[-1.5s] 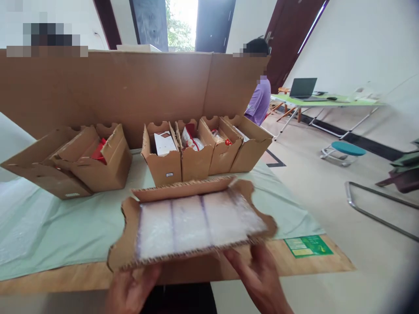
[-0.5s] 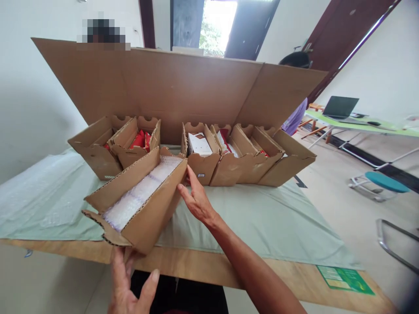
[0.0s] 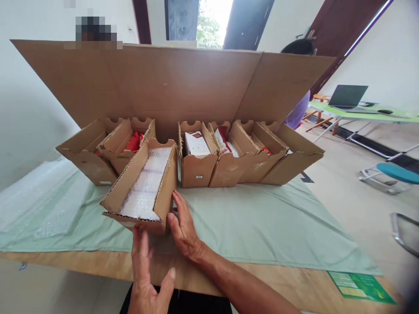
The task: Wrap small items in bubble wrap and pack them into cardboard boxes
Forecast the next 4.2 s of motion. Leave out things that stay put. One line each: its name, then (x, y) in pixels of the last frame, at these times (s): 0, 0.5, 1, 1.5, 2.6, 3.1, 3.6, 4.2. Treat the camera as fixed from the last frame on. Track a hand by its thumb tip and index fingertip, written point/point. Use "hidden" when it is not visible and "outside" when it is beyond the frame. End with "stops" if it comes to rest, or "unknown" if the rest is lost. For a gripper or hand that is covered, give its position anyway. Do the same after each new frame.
cardboard box with white bubble-wrapped packs: (143, 188) (163, 155) (164, 149) stops
cardboard box with red snack bags: (126, 144) (126, 144) (126, 144) (126, 144) (126, 144) (142, 213) (220, 201) (240, 192)
left hand: (168, 260)/(143, 232) (181, 194)/(164, 178) (168, 186)/(154, 171) (129, 163)/(121, 145) (75, 181)/(73, 173) (98, 183)/(111, 183) (161, 226)/(172, 202) (217, 222)/(208, 199)
right hand: (169, 211)/(170, 190) (179, 199)/(177, 192) (175, 205)/(176, 194) (174, 206)/(174, 196) (193, 190)/(191, 192) (170, 275)/(181, 239) unknown

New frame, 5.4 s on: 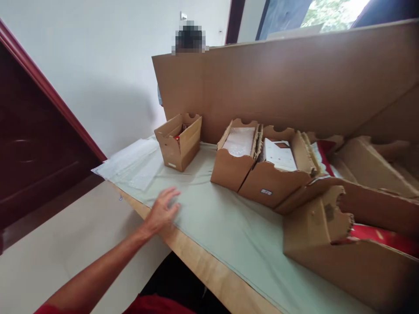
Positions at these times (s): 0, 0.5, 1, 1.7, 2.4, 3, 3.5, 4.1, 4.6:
clear bubble wrap sheet: hidden (143, 168) (152, 194) (289, 282) (300, 308) (255, 289) (225, 243) (214, 237) (220, 237)
left hand: (178, 204)/(182, 194) (140, 169)/(140, 166) (157, 201)/(151, 208) (225, 258)/(225, 248) (237, 246)/(232, 249) (227, 218)/(220, 219) (203, 197)/(200, 184) (192, 229)/(192, 204) (183, 260)/(198, 232)

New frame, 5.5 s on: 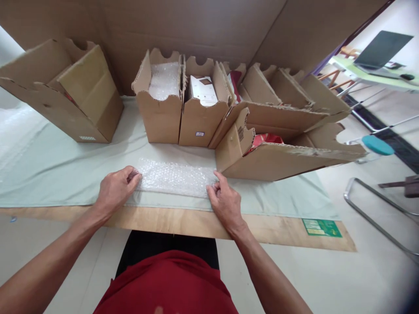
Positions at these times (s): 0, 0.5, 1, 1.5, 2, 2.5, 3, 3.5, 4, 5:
clear bubble wrap sheet: (175, 179) (175, 179) (176, 178) (180, 175) (163, 186) (160, 182) (159, 181) (156, 188) (157, 181) (160, 194)
left hand: (138, 175)/(136, 178) (165, 192)/(169, 179) (157, 192)/(166, 182) (152, 175)/(163, 176) (152, 224)/(164, 222) (147, 204)/(146, 193) (147, 197)/(145, 185) (145, 209)/(151, 205) (143, 193)/(143, 180) (156, 200)/(160, 189)
right hand: (211, 185)/(213, 172) (212, 186)/(213, 173) (205, 197)/(198, 193) (206, 200)/(199, 203) (163, 243)/(160, 224) (172, 198)/(170, 181) (171, 203)/(169, 186) (169, 199)/(166, 200) (165, 201)/(156, 197) (169, 200)/(164, 196)

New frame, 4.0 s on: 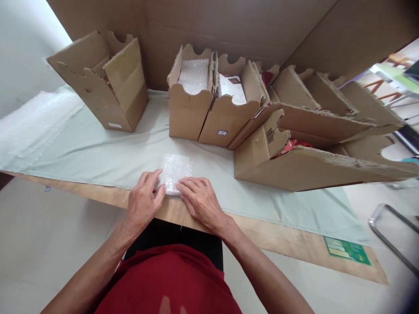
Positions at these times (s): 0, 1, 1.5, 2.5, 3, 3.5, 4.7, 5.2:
cardboard box with red snack bags: (311, 151) (311, 151) (311, 151) (327, 152) (373, 157) (344, 169) (248, 166) (237, 170)
clear bubble wrap sheet: (177, 174) (177, 188) (237, 213) (195, 119) (168, 58) stops
left hand: (163, 183)/(164, 171) (177, 191)/(179, 183) (242, 221)/(259, 188) (305, 163)/(317, 173) (292, 170)/(346, 130) (290, 181)/(275, 153) (204, 200)/(189, 174) unknown
right hand: (182, 195)/(174, 189) (189, 193)/(184, 190) (266, 211)/(266, 209) (330, 157)/(325, 160) outside (363, 193)/(349, 182) (270, 198)/(287, 179) (258, 198)/(273, 179)

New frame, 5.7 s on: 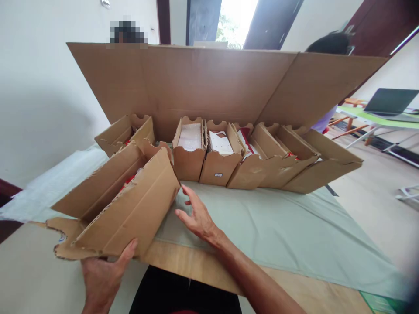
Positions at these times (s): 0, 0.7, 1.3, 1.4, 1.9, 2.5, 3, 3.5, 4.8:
cardboard box with red snack bags: (118, 202) (139, 176) (154, 157) (154, 154) (158, 146) stops
taped cardboard box with red packets: (126, 133) (126, 133) (126, 133) (126, 133) (126, 133) (129, 145) (128, 146) (127, 147) (92, 188)
right hand: (178, 212)/(180, 185) (179, 225)/(175, 210) (178, 225)/(175, 214) (178, 225)/(175, 214) (180, 224)/(176, 214) (180, 223)/(176, 214) (179, 224)/(176, 216) (179, 223)/(176, 214) (124, 183)/(125, 165)

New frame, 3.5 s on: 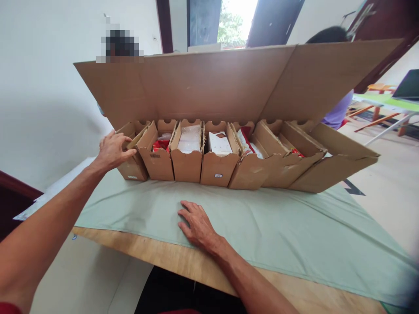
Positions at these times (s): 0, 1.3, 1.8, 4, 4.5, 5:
taped cardboard box with red packets: (128, 153) (98, 192) (221, 209) (310, 192) stops
clear bubble wrap sheet: hidden hidden hidden (72, 177) (85, 219) (216, 243)
left hand: (134, 150)/(131, 143) (86, 237)/(62, 216) unknown
right hand: (181, 224)/(177, 216) (127, 187)/(128, 170) (277, 239)/(286, 219) unknown

